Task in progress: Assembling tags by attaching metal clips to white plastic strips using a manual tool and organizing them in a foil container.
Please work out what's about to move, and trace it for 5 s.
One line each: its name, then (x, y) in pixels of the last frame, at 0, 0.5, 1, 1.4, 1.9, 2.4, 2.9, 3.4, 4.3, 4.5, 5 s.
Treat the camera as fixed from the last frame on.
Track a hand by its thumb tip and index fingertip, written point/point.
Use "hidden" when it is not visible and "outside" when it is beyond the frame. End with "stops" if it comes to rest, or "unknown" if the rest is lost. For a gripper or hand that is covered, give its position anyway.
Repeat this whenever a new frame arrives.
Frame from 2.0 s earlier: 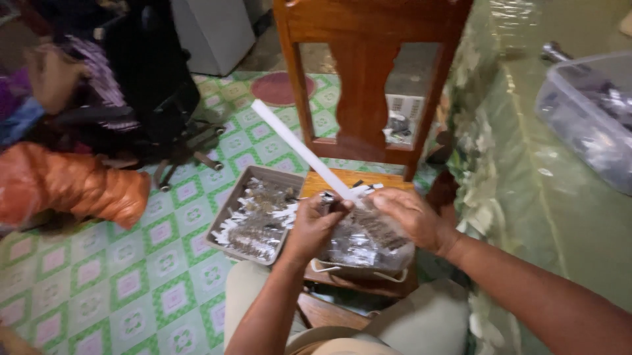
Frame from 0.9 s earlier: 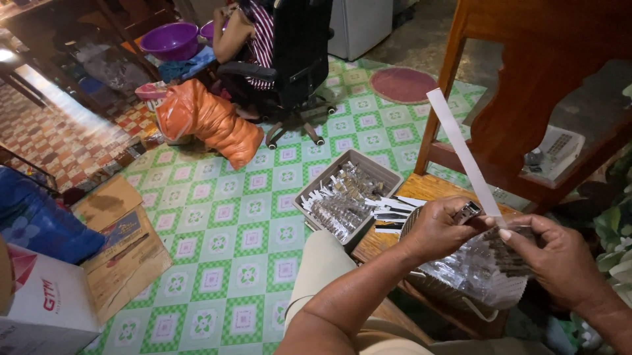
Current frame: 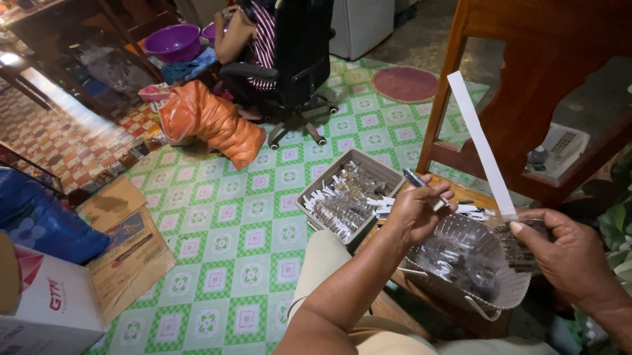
white strip with small clear packets attached: (489, 166) (491, 163) (465, 163) (461, 162) (451, 169) (449, 168) (451, 165) (459, 162) (493, 142) (489, 143) (484, 143)
small metal stapler: (423, 188) (433, 178) (424, 180) (444, 189) (451, 198) (450, 200) (450, 201) (455, 199) (434, 203) (438, 223) hidden
left hand: (439, 190)/(432, 175) (441, 180)/(442, 163) (438, 184)/(437, 178) (462, 197)/(454, 190) (474, 208)/(461, 200) (474, 206)/(461, 200) (468, 207)/(456, 208) (485, 208)/(471, 202) (446, 202)/(442, 204) (463, 237)/(452, 234) (424, 258)/(419, 257)
right hand: (515, 225)/(514, 224) (517, 226)/(515, 223) (502, 228)/(499, 222) (499, 233)/(498, 228) (501, 231)/(497, 226) (495, 232)/(494, 226) (479, 233)/(489, 216) (487, 230)/(490, 218) (514, 217)/(518, 207) stops

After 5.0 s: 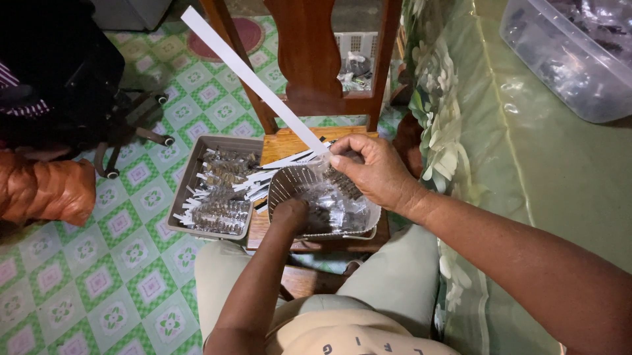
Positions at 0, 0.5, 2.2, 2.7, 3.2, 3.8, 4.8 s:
white strip with small clear packets attached: (272, 99) (266, 103) (286, 102) (276, 114) (266, 127) (293, 121) (276, 119)
small metal stapler: hidden hidden (280, 180) hidden hidden (275, 178) (262, 173)
left hand: (307, 213)/(303, 214) (305, 206)/(304, 206) (310, 193)/(306, 182) unknown
right hand: (332, 160)/(328, 150) (332, 162)/(327, 154) (334, 159)/(326, 144) (363, 149)/(355, 146) (305, 189)/(302, 177) (322, 171)/(324, 170) (329, 177)/(312, 161)

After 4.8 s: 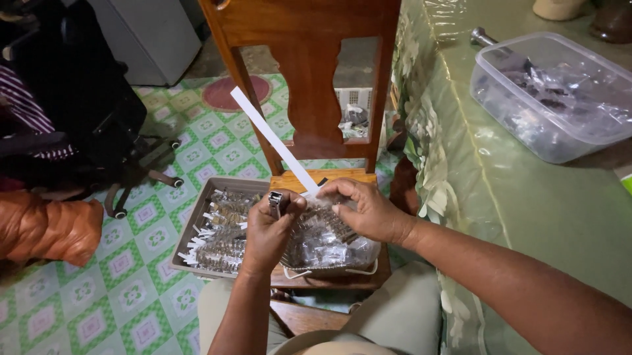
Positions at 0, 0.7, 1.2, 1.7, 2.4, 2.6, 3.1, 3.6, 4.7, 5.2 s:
white strip with small clear packets attached: (288, 158) (278, 163) (276, 162) (282, 158) (280, 165) (280, 162) (273, 168) (270, 168) (294, 162) (311, 153)
small metal stapler: (275, 202) (282, 199) (287, 202) (273, 197) (267, 193) (275, 195) (278, 197) (283, 198) (285, 194) (270, 190)
left hand: (307, 202)/(305, 203) (314, 198)/(311, 201) (317, 198)/(313, 209) (299, 194)/(299, 196) (267, 196)/(260, 176) (281, 202)/(276, 185) (289, 198)/(280, 187) (293, 197)/(284, 193) (301, 193)/(292, 194) (274, 188)/(272, 183)
right hand: (332, 206)/(318, 192) (333, 211)/(313, 174) (327, 207)/(321, 197) (330, 204)/(327, 199) (330, 206)/(328, 201) (331, 204)/(328, 200) (327, 206)/(323, 204) (325, 210)/(321, 205) (330, 206)/(330, 195) (337, 196)/(333, 184)

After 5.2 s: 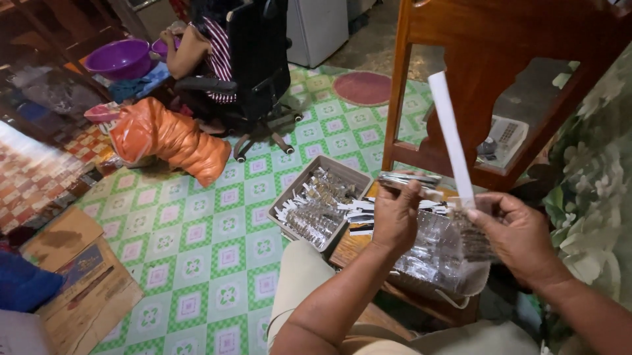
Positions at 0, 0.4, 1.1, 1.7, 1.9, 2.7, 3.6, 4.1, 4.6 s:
white strip with small clear packets attached: (458, 163) (471, 158) (469, 159) (471, 160) (469, 159) (469, 159) (468, 158) (466, 159) (473, 153)
small metal stapler: (408, 182) (404, 186) (410, 193) (413, 195) (413, 195) (413, 196) (414, 197) (412, 199) (403, 204)
left hand: (414, 181)/(411, 177) (407, 180)/(403, 179) (412, 185)/(409, 187) (414, 187)/(412, 190) (414, 187)/(411, 189) (414, 189)/(410, 194) (414, 191)/(410, 197) (412, 193)/(408, 196) (407, 197)/(403, 199)
right hand: (469, 215)/(470, 201) (480, 208)/(484, 202) (482, 204)/(485, 204) (484, 204)/(485, 202) (483, 204)/(483, 201) (483, 205)/(484, 202) (482, 205)/(483, 202) (478, 205)/(478, 204) (476, 202)/(480, 195)

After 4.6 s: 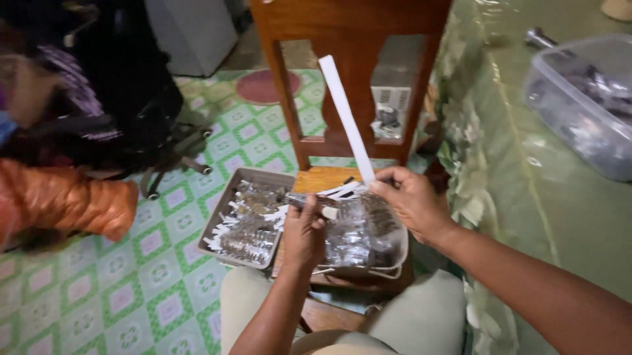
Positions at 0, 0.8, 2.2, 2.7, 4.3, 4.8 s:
white strip with small clear packets attached: (354, 138) (349, 134) (354, 166) (369, 176) hidden hidden
small metal stapler: (311, 204) (309, 214) hidden (338, 232) (309, 236) (317, 240)
left hand: (312, 197)/(310, 198) (318, 211)/(315, 215) (340, 254)/(337, 255) (342, 242)/(344, 238) (326, 237)/(322, 236) (333, 238)/(327, 239)
right hand: (370, 183)/(372, 175) (378, 187)/(380, 179) (392, 191)/(389, 188) (396, 203)/(393, 202) unknown

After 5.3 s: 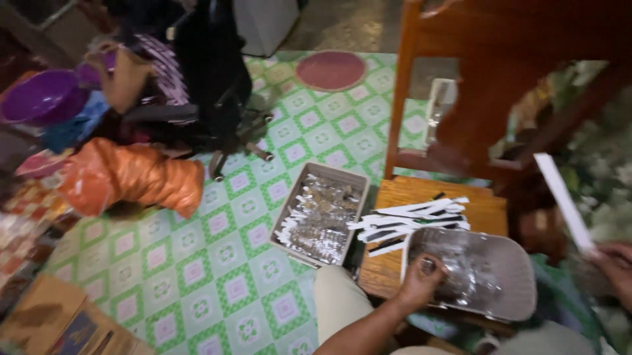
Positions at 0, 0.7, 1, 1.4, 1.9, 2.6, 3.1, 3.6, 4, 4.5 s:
white strip with small clear packets attached: (569, 210) (508, 241) (510, 251) (519, 238) (506, 224) (501, 232) (511, 236) (504, 242) (517, 243) (507, 242)
small metal stapler: (427, 265) (419, 260) (432, 258) (450, 256) (461, 260) (451, 265) (464, 271) (470, 267) (477, 275) (478, 280)
left hand: (447, 267)/(440, 267) (438, 262)/(434, 262) (453, 263)/(447, 262) (474, 259)/(467, 258) (492, 264)/(482, 263) (475, 269)/(478, 270) (496, 282)/(491, 282) (505, 275)/(496, 272) (514, 278)/(504, 275) (513, 279)/(507, 277)
right hand: (586, 250)/(587, 250) (506, 274)/(508, 269) (508, 282)/(510, 280) (518, 275)/(545, 255) (503, 275)/(505, 276) (517, 280)/(509, 287) (522, 289)/(507, 285) (521, 300)/(533, 260) (534, 297)/(547, 257) (538, 298)/(534, 267)

